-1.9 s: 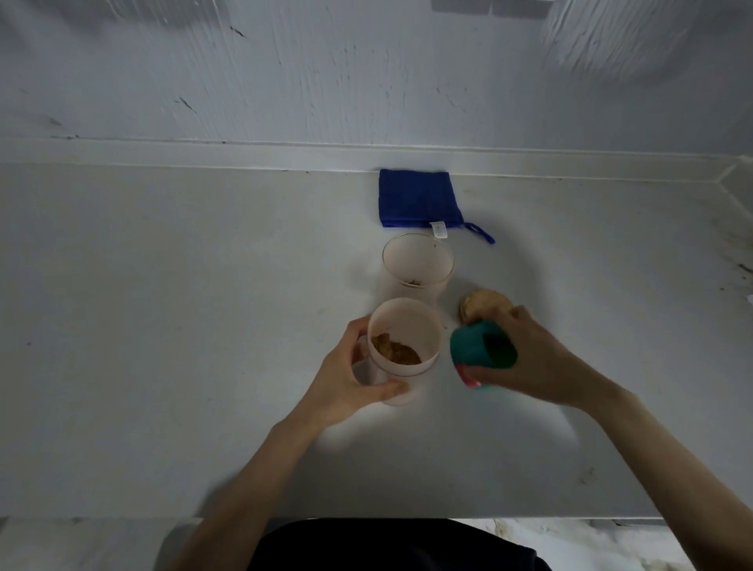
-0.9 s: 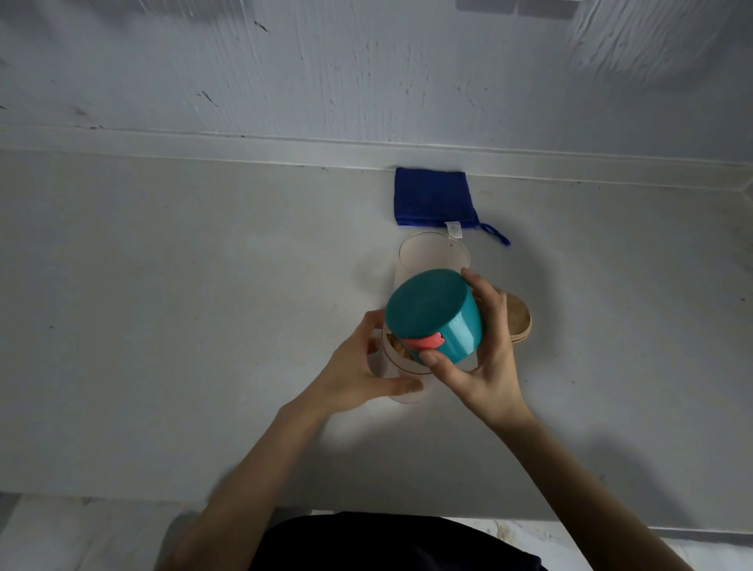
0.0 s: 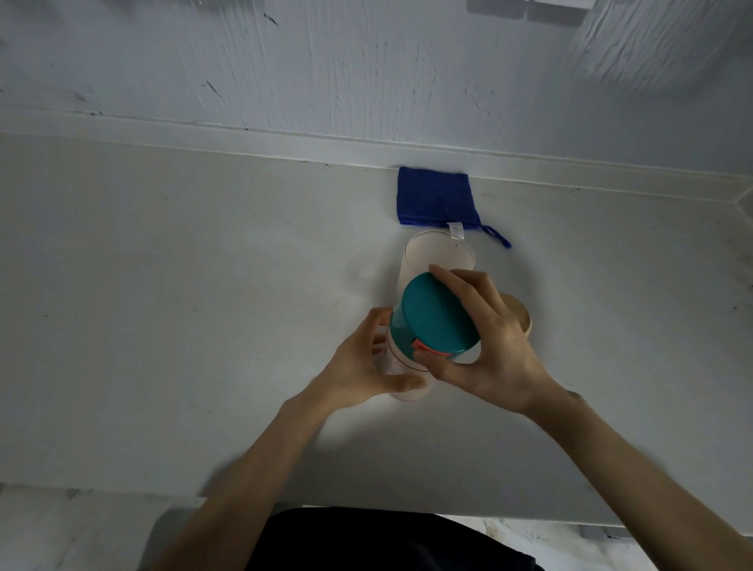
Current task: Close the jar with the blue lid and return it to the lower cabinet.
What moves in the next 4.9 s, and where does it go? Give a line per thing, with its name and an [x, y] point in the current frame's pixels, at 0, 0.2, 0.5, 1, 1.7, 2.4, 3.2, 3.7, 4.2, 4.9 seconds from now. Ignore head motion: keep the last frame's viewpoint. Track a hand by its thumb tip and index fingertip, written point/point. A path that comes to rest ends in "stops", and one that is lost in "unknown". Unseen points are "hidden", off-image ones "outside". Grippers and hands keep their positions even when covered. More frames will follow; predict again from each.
teal lid with red latch: [437, 316] [450, 291] [440, 306] [421, 314] [414, 312] [420, 312] [422, 324] [422, 425] outside outside
translucent plastic jar: [412, 365] [416, 354] [415, 359] [408, 366] [405, 364] [407, 360] [405, 374] [403, 453] outside outside
left hand: [425, 382]/[408, 315] [429, 383]/[411, 314] [429, 382]/[411, 316] [431, 381]/[417, 307] [432, 383]/[421, 308] [438, 371]/[401, 311] [395, 382]/[397, 326] [399, 463]/[392, 404] outside outside
right hand: [414, 351]/[431, 267] [435, 317]/[450, 239] [427, 327]/[426, 258] [415, 345]/[407, 276] [409, 348]/[412, 286] [395, 350]/[439, 276] [410, 377]/[444, 320] [407, 462]/[434, 390] outside outside

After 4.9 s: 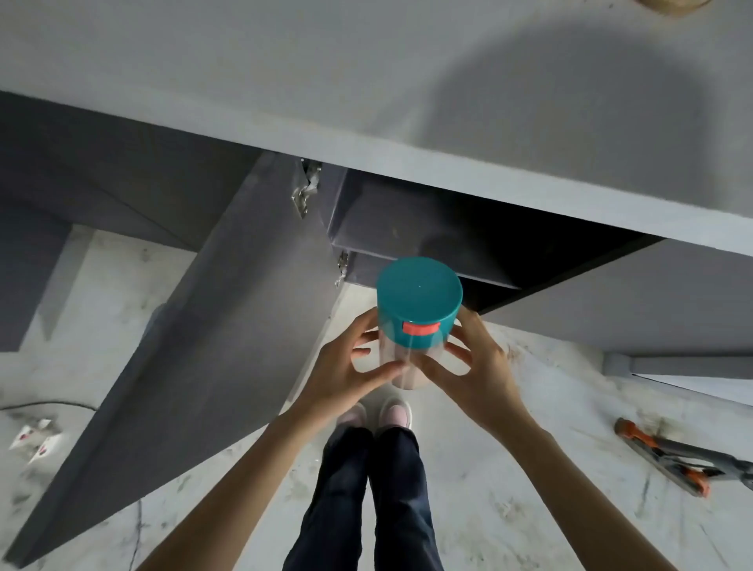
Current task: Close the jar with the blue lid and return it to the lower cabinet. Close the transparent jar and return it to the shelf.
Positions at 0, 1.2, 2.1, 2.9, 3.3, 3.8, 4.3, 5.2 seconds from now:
teal lid with red latch: [419, 299] [377, 214] [384, 199] [384, 199] [384, 199] hidden hidden hidden
translucent plastic jar: [409, 356] [377, 239] [381, 228] [381, 228] [381, 228] hidden hidden hidden
round wooden lid: [673, 5] [673, 5] [673, 5] [673, 5] [673, 5] [673, 5] outside outside
left hand: [411, 365]/[393, 313] [376, 244]/[367, 217] [378, 270]/[355, 239] [518, 205]/[513, 180] outside outside outside outside
right hand: [411, 356]/[429, 296] [372, 239]/[391, 212] [405, 262]/[417, 235] [613, 251]/[603, 214] outside outside outside outside

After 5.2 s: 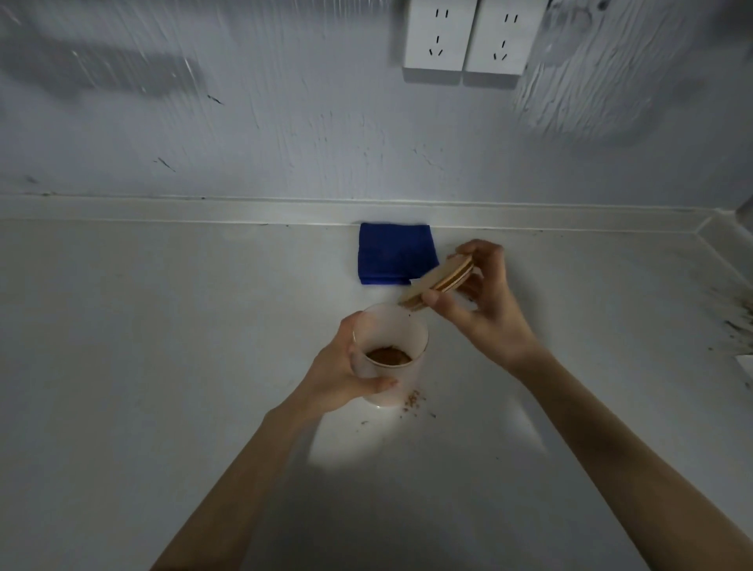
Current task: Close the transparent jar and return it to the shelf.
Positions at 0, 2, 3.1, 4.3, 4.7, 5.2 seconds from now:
transparent glass jar: [389, 354] [375, 359] [424, 130] hidden hidden hidden
round wooden lid: [437, 281] [381, 320] [442, 7] hidden hidden hidden
left hand: [401, 386]/[380, 314] [397, 368]/[365, 313] [418, 152]/[390, 64] unknown
right hand: [418, 301]/[450, 257] [363, 354]/[397, 284] [448, 145]/[448, 80] unknown

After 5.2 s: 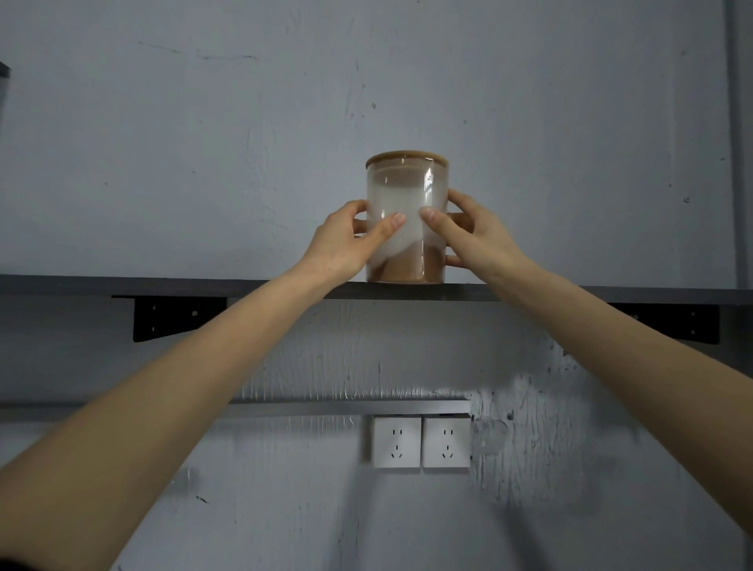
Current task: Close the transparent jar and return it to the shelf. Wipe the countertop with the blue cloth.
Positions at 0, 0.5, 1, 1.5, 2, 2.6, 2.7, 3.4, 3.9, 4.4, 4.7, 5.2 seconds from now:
transparent glass jar: [406, 221] [398, 227] [396, 228] [397, 233] [396, 235] hidden hidden hidden hidden hidden hidden hidden
round wooden lid: [407, 158] [397, 172] [396, 175] [396, 179] [395, 183] hidden hidden hidden hidden hidden hidden hidden
left hand: [400, 210]/[380, 201] [404, 242]/[372, 209] [403, 253]/[370, 217] [400, 273]/[371, 209] [385, 354]/[367, 285] [370, 523]/[350, 454] [372, 553]/[351, 483] outside outside outside outside outside
right hand: [423, 206]/[435, 186] [409, 242]/[419, 218] [401, 248]/[421, 219] [414, 268]/[431, 210] [425, 356]/[446, 285] [419, 532]/[438, 457] [419, 558]/[438, 483] outside outside outside outside outside

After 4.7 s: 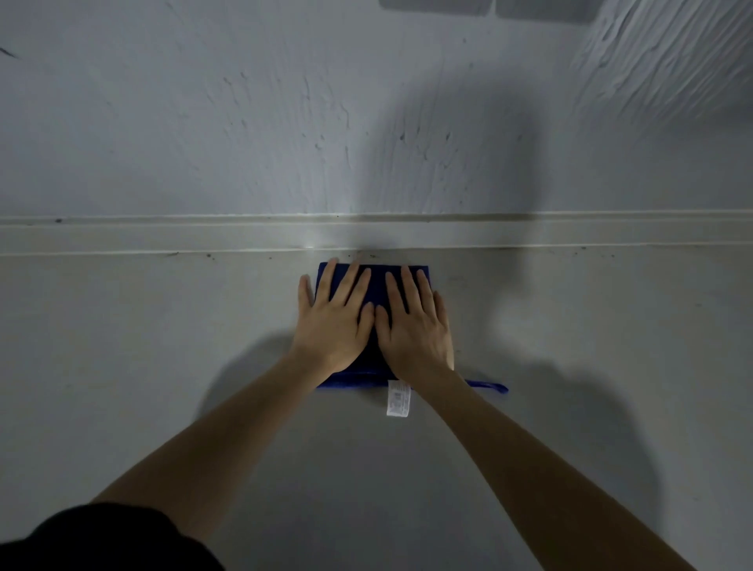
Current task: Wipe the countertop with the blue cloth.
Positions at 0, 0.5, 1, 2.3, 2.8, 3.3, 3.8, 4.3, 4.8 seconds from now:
blue cloth: [374, 326] [348, 405] [295, 552] outside outside outside [401, 455] [378, 369] [358, 303]
left hand: [365, 300]/[361, 263] [336, 381]/[332, 335] [281, 521]/[276, 446] outside outside [419, 564]/[397, 493] [387, 414]/[372, 364] [371, 334]/[360, 293] [352, 278]/[346, 244]
right hand: [381, 302]/[395, 266] [355, 381]/[371, 336] [303, 514]/[321, 448] outside outside outside/[459, 505] [416, 422]/[419, 370] [391, 339]/[397, 296] [368, 282]/[378, 247]

